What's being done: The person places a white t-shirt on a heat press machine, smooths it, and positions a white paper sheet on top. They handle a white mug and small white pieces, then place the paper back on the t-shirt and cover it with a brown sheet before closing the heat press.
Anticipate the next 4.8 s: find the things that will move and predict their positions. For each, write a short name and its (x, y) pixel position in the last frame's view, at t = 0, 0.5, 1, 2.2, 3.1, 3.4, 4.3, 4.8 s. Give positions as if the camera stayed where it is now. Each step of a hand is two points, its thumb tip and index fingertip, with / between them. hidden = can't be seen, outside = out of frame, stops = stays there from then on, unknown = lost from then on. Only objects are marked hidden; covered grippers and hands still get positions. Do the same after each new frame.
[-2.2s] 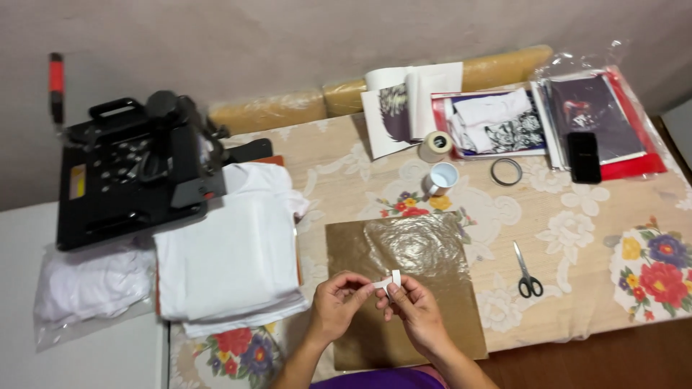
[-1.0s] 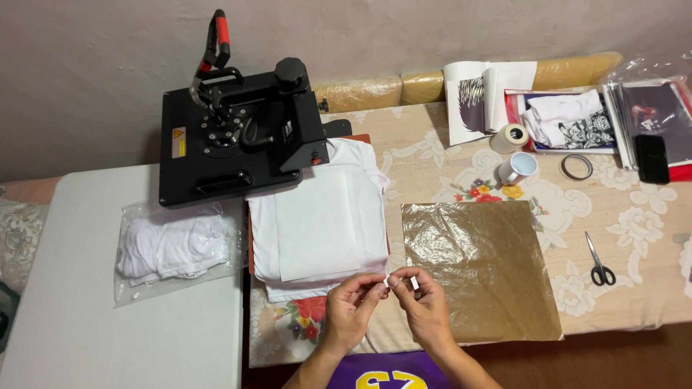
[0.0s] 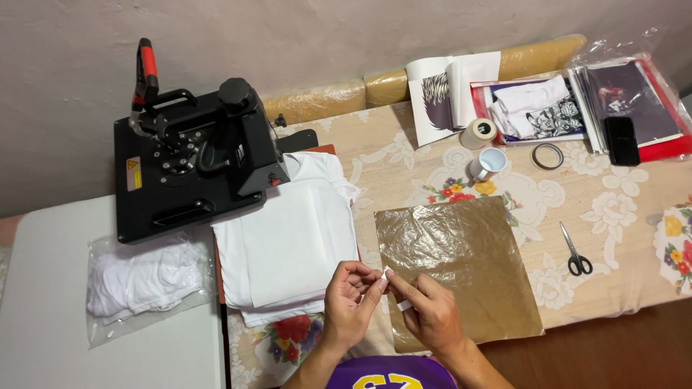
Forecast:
bunch of small white tape strips: (404, 306) (413, 316) (494, 268) (501, 260) (355, 315) (363, 288) (362, 290) (365, 297)
small white tape strip: (385, 273) (390, 291) (471, 259) (480, 255) (328, 302) (320, 235) (332, 232) (331, 232)
left hand: (383, 283)/(371, 274) (385, 294)/(378, 287) (424, 235)/(421, 231) (466, 221)/(466, 213) (322, 312)/(319, 301) (321, 239)/(316, 233) (329, 232)/(321, 228) (328, 231)/(317, 226)
right hand: (398, 290)/(390, 271) (396, 300)/(393, 285) (483, 254)/(475, 258) (487, 250)/(482, 256) (339, 308)/(334, 304) (348, 287)/(347, 285) (350, 290)/(350, 290) (354, 297)/(354, 298)

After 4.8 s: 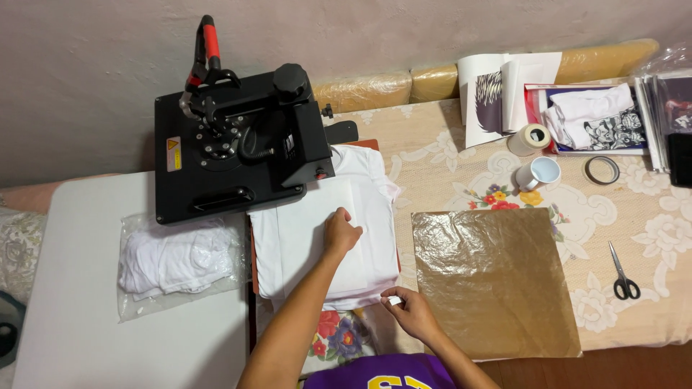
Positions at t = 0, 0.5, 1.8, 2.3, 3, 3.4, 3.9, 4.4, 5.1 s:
bunch of small white tape strips: (395, 300) (397, 304) (387, 302) (401, 295) (409, 295) (414, 291) (421, 293) (419, 309) (516, 283)
small white tape strip: hidden hidden hidden hidden (390, 282) (391, 287) (392, 297) (394, 298) (490, 276)
left hand: (359, 229)/(348, 223) (366, 227)/(339, 222) (386, 297)/(389, 281) (401, 314)/(396, 308) (393, 296)/(389, 286) (387, 293)/(387, 288) (387, 296)/(389, 299) (391, 294)/(392, 297) (456, 246)/(457, 251)
right hand: (383, 300)/(382, 301) (386, 303)/(385, 306) (393, 286)/(375, 287) (407, 277)/(395, 285) (410, 279)/(400, 278) (395, 291)/(393, 293) (396, 297)/(400, 296) (398, 302)/(395, 296) (501, 274)/(496, 277)

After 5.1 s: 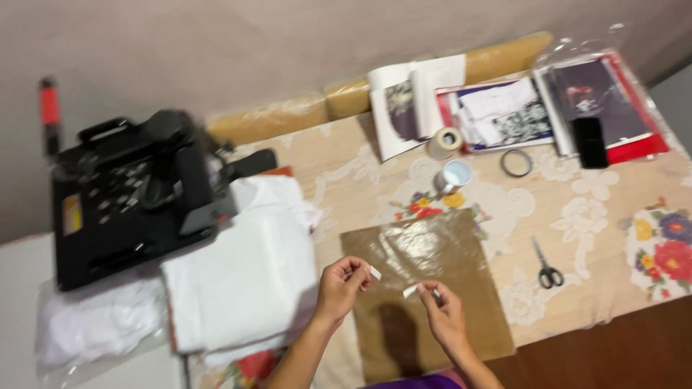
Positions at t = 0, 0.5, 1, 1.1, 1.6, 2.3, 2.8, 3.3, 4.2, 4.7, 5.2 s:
bunch of small white tape strips: (436, 294) (534, 323) (511, 298) (510, 303) (525, 307) (522, 298) (521, 297) (499, 288) (305, 361) (325, 372) (329, 373)
small white tape strip: (411, 291) (508, 308) (485, 290) (484, 295) (500, 297) (497, 289) (496, 288) (472, 282) (270, 350) (211, 286) (213, 285)
left hand: (368, 268)/(369, 272) (441, 175)/(446, 176) (448, 172)/(447, 174) (447, 186)/(450, 182) (434, 201)/(437, 202) (446, 197)/(451, 195) (437, 142)/(439, 144) (433, 203)/(430, 201) (262, 350)/(259, 336) (212, 285)/(202, 280) (218, 286)/(193, 276)
right hand: (420, 287)/(417, 290) (518, 308)/(512, 310) (494, 288)/(488, 291) (493, 293)/(486, 295) (508, 296)/(502, 300) (505, 287)/(496, 290) (504, 286)/(496, 289) (482, 280)/(478, 285) (283, 363)/(286, 349) (308, 378)/(312, 371) (312, 378)/(315, 373)

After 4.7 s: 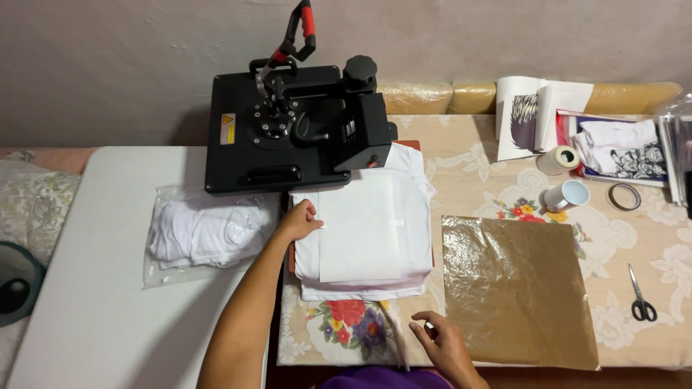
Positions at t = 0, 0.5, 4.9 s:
bunch of small white tape strips: (428, 325) (430, 328) outside
left hand: (323, 223)/(314, 217) (326, 227)/(302, 212) outside
right hand: (412, 326)/(412, 322) (414, 328)/(413, 325) outside

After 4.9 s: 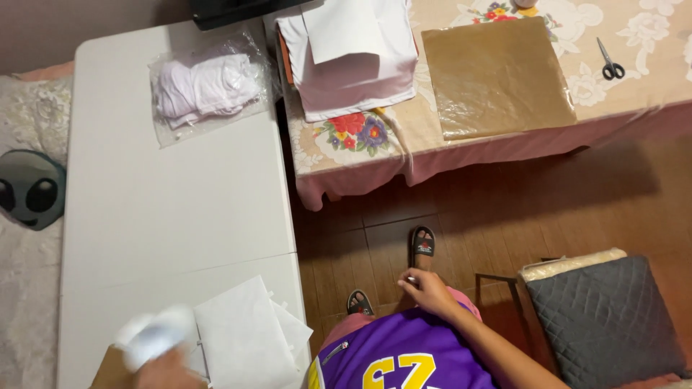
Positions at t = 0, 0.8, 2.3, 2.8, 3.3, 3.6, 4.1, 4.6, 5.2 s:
white mug: (155, 337) (632, 129) (569, 0) outside stops
bunch of small white tape strips: (412, 280) (656, 131) hidden outside outside (573, 3) outside outside outside
left hand: (218, 376)/(228, 362) (582, 139)/(601, 139) unknown
right hand: (400, 282)/(401, 285) (635, 127)/(613, 117) (565, 26)/(572, 22) outside outside (571, 5)/(564, 6) outside outside outside

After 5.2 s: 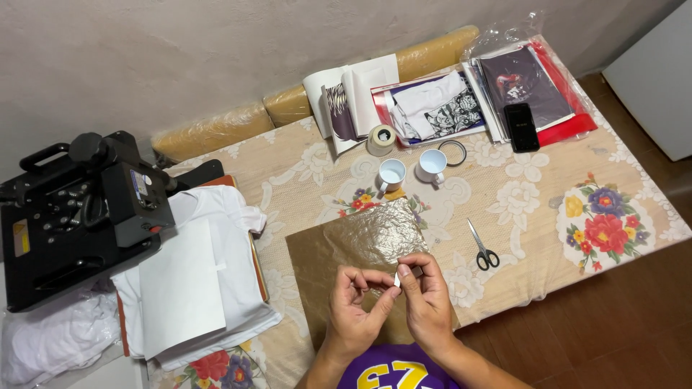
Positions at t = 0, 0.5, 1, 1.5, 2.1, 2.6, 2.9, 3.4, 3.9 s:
bunch of small white tape strips: (397, 280) (398, 282) (399, 288) (404, 288) (395, 286) (422, 255) (444, 268) (463, 289) (405, 271)
left hand: (395, 291)/(366, 291) (394, 289)/(367, 295) (396, 296)/(369, 296) (400, 297)/(372, 300) (389, 290)/(367, 293) (390, 280)/(374, 276) (406, 204)/(403, 198) (419, 186)/(424, 183) (390, 276)/(404, 283)
right hand: (403, 269)/(401, 263) (404, 272)/(402, 268) (404, 277)/(402, 271) (409, 277)/(407, 271) (393, 295)/(383, 276) (430, 251)/(416, 250) (452, 263)/(439, 264) (470, 281)/(458, 281) (414, 265)/(406, 264)

